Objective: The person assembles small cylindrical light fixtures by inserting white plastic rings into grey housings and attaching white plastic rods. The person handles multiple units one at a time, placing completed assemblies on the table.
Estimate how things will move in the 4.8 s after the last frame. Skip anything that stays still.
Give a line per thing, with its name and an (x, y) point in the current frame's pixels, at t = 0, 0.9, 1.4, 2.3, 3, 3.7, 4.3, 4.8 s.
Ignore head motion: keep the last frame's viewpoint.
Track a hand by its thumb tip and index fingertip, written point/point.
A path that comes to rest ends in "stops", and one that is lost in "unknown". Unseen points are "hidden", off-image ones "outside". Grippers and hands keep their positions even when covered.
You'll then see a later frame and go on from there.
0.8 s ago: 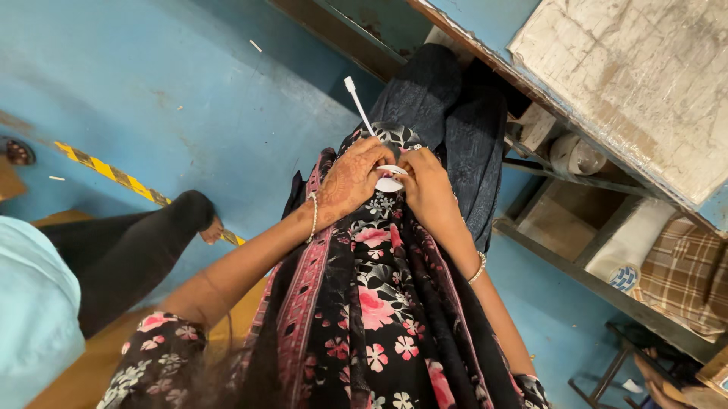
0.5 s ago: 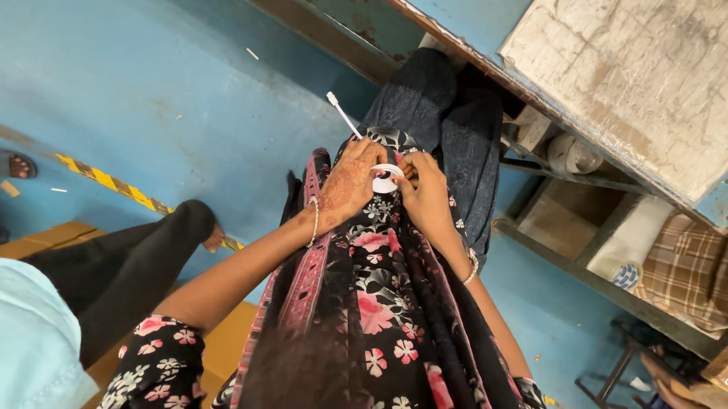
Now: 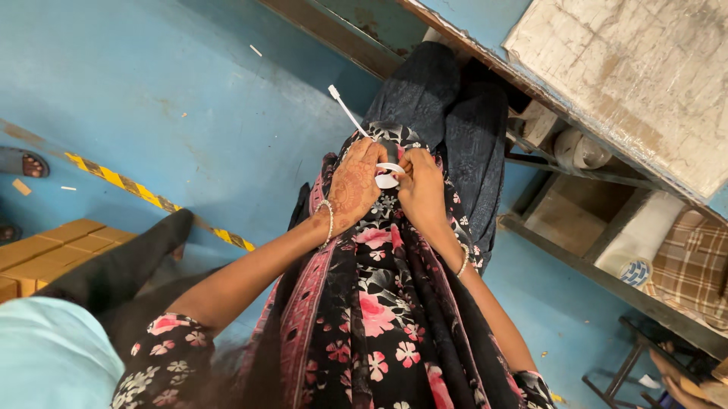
grey cylindrical fixture with white cone rim and cable: (388, 170) (394, 166) (384, 166) (380, 156) (390, 169) (488, 185) hidden hidden
left hand: (383, 171)/(382, 161) (384, 172)/(378, 159) (374, 180)/(379, 170) (368, 158)/(367, 152) (376, 160)/(371, 155) (445, 139)/(422, 149) outside outside
right hand: (404, 176)/(404, 167) (403, 178)/(414, 162) (396, 176)/(396, 169) (396, 164)/(400, 154) (397, 172)/(396, 178) (513, 186)/(524, 179) outside outside

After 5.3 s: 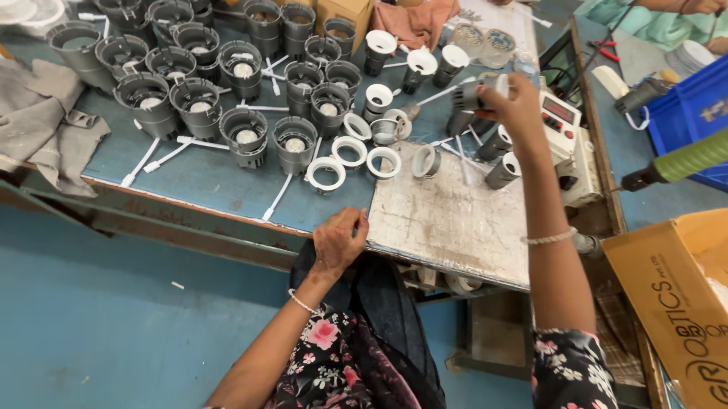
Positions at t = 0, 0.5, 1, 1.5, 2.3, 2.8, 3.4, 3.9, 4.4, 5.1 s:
grey cylindrical fixture with white cone rim and cable: (398, 120) (417, 115) (425, 113) (428, 98) (428, 98) (428, 98) (428, 98) (428, 98) hidden hidden
grey finned fixture with white rim and cable: (479, 94) (508, 215) (478, 223) (480, 220) (479, 219) (475, 226) (527, 266) (517, 306) (469, 307) (467, 326)
white mounting ring with grey collar: (427, 161) (427, 161) (427, 161) (427, 161) (427, 161) (447, 154) (413, 248) (439, 284) (444, 301) (447, 340)
left hand: (366, 211)/(359, 220) (414, 121)/(416, 104) (421, 101)/(421, 102) (431, 81)/(446, 87) (446, 79)/(439, 65) (450, 174)/(455, 138) (426, 247)/(426, 219) (448, 301)/(448, 241) (446, 324)/(464, 262) (457, 369)/(470, 288)
right hand: (481, 91)/(487, 85) (514, 219)/(525, 198) (483, 226)/(489, 211) (485, 223)/(492, 209) (485, 221)/(491, 206) (481, 228)/(487, 214) (552, 278)/(522, 246) (559, 301)/(521, 283) (476, 318)/(491, 280) (477, 348)/(471, 302)

